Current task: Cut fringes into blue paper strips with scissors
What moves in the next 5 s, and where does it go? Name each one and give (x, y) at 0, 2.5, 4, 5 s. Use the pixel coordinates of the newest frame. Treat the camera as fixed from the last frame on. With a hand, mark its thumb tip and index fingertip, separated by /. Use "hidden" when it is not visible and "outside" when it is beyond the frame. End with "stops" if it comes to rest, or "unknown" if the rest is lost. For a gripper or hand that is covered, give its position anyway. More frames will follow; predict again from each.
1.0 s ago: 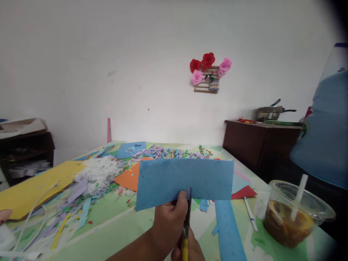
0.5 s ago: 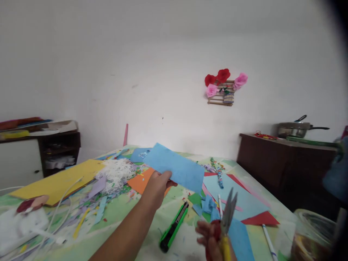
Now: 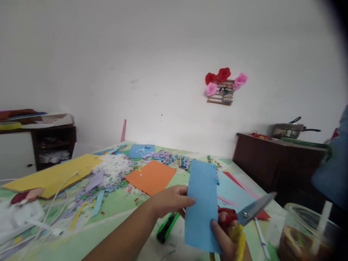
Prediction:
scissors with red and yellow handles: (240, 219) (190, 229) (200, 236) (205, 246)
rectangular blue paper sheet: (202, 204) (201, 164) (219, 177) (231, 185)
left hand: (197, 203)/(199, 204) (186, 182)/(184, 195) (197, 198)/(196, 215) (202, 208)/(202, 227)
right hand: (213, 218)/(219, 222) (174, 243)/(174, 234) (188, 236)/(185, 225) (189, 240)/(188, 221)

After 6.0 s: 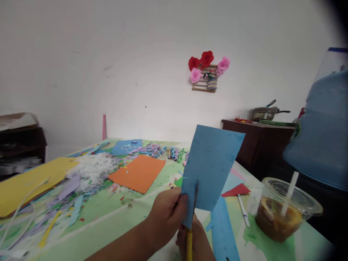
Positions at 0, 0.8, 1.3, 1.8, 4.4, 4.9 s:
scissors with red and yellow handles: (190, 226) (190, 216) (204, 203) (225, 196) (181, 214) (183, 217)
rectangular blue paper sheet: (210, 167) (199, 162) (159, 142) (196, 194) (177, 160) (185, 165)
left hand: (184, 195)/(182, 214) (182, 188)/(181, 204) (159, 165)/(163, 168) (168, 177)/(176, 167) (172, 166)/(168, 170) (175, 174)/(175, 179)
right hand: (176, 228)/(174, 214) (176, 214)/(175, 203) (195, 203)/(185, 212) (205, 194)/(201, 188) (182, 220)/(170, 236) unknown

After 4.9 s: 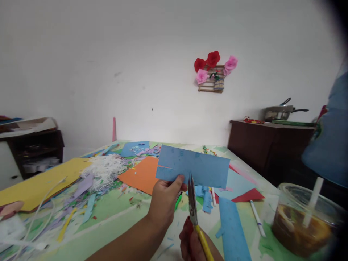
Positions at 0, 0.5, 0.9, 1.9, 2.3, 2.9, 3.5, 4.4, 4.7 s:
scissors with red and yellow handles: (192, 221) (194, 224) (194, 223) hidden hidden hidden (235, 204) (228, 207) (229, 207)
rectangular blue paper sheet: (194, 167) (203, 174) (202, 174) (206, 176) (204, 173) (171, 169) (192, 226) (192, 228) (187, 230)
left hand: (184, 176)/(184, 181) (186, 179)/(185, 182) (187, 181)/(185, 186) (182, 179)/(179, 190) (183, 179)/(180, 191) (169, 170)/(168, 178) (186, 201)/(187, 206) (184, 208)/(186, 213) (183, 205)/(185, 211)

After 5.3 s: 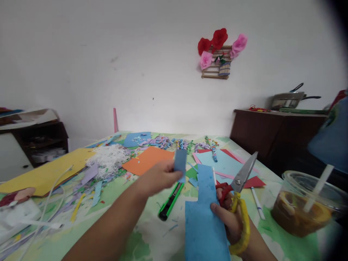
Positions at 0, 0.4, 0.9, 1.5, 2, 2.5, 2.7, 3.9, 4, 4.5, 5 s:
scissors with red and yellow handles: (235, 190) (214, 193) (232, 191) (223, 187) (204, 173) (196, 178) (197, 182) (203, 190) (204, 191) (201, 194) (198, 190)
rectangular blue paper sheet: (206, 220) (198, 215) (189, 212) stops
small blue paper strip: (180, 165) (177, 163) (191, 188) (185, 198) (167, 161) (157, 172) (157, 178) (163, 191) (164, 192) (164, 192) (160, 187)
left hand: (182, 176)/(180, 181) (177, 175)/(179, 171) (196, 195)/(196, 198) (202, 188)/(200, 194) (176, 164)/(181, 174) (161, 175)/(169, 188) (160, 178)/(166, 196) (167, 192)/(182, 204) (166, 196)/(182, 208) (166, 194)/(183, 208) (161, 186)/(172, 206)
right hand: (212, 202)/(219, 199) (204, 202)/(209, 199) (208, 194)/(207, 191) (209, 189)/(213, 185) (199, 185)/(202, 168) (192, 194)/(193, 164) (193, 196)/(192, 167) (199, 210)/(202, 167) (201, 211)/(202, 168) (209, 219)/(202, 175) (206, 213)/(200, 173)

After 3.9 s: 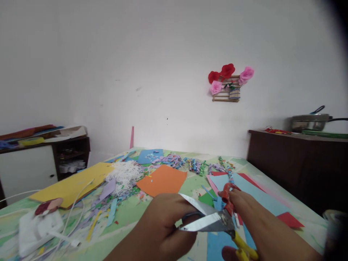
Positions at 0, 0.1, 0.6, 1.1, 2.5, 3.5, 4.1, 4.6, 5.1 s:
scissors with red and yellow handles: (226, 222) (226, 223) (223, 226) (219, 221) (223, 221) (224, 231) (228, 232) (227, 225) (229, 231)
small blue paper strip: (189, 216) (190, 218) (190, 218) (185, 212) (179, 205) (189, 218) (179, 222) (182, 216) (183, 213)
left hand: (193, 218)/(209, 234) (192, 222)/(209, 239) (192, 220)/(210, 238) (186, 211)/(198, 234) (189, 207)/(194, 233) (185, 228)/(199, 255) (192, 240)/(202, 255) (191, 230)/(194, 246) (189, 220)/(194, 243)
right hand: (223, 246)/(222, 194) (225, 248)/(222, 195) outside/(222, 204) (230, 253)/(221, 201) (230, 246)/(219, 203) (238, 246)/(220, 207) (242, 250)/(227, 219) (237, 252)/(227, 203) (246, 255)/(226, 213)

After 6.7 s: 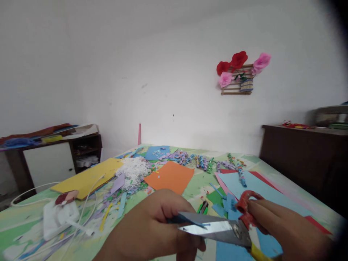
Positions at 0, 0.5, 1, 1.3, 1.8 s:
small blue paper strip: (183, 219) (185, 209) (188, 211) (188, 213) (187, 220)
left hand: (199, 245)/(201, 250) (197, 212)/(204, 239) (198, 223)/(210, 249) (201, 222)/(212, 257) (198, 231)/outside

